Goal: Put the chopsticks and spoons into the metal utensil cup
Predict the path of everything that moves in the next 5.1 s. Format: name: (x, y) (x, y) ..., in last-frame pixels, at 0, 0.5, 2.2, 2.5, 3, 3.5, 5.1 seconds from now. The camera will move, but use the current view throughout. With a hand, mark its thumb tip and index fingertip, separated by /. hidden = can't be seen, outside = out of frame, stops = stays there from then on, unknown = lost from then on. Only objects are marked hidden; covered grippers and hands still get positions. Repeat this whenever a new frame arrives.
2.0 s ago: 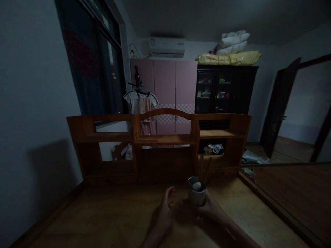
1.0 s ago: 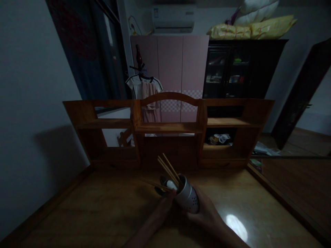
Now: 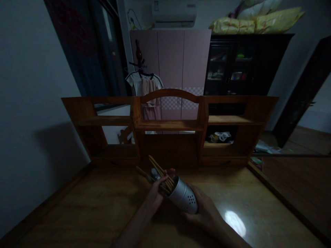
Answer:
perforated metal utensil cup: (183, 196) (185, 193) (190, 187) (190, 186) (189, 188) (190, 188) (198, 179)
bunch of chopsticks and spoons: (162, 180) hidden (152, 184) (153, 183) (153, 183) (155, 184) (155, 189)
right hand: (187, 214)/(186, 187) (190, 211)/(188, 187) (193, 200)/(195, 182) (194, 200)/(195, 181) (193, 200)/(193, 182) (193, 200)/(194, 182) (197, 188)/(203, 175)

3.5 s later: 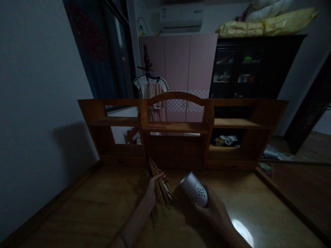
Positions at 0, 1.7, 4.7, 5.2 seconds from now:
perforated metal utensil cup: (194, 190) (202, 182) (210, 182) (209, 182)
right hand: (197, 203)/(198, 184) (202, 191)/(208, 178) (213, 195)/(222, 177) (210, 196)/(222, 178)

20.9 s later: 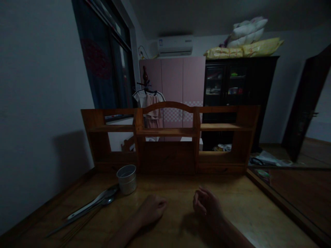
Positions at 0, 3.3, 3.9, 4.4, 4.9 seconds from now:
perforated metal utensil cup: (127, 180) (125, 181) (166, 184) (175, 196) (192, 185)
left hand: (163, 206)/(159, 211) (136, 178)/(125, 171) (173, 189)/(166, 170) (182, 213)/(175, 181) (178, 200)/(176, 180)
right hand: (200, 186)/(197, 202) (210, 189)/(212, 201) (197, 197)/(196, 200) (186, 209)/(185, 187) (193, 198)/(197, 180)

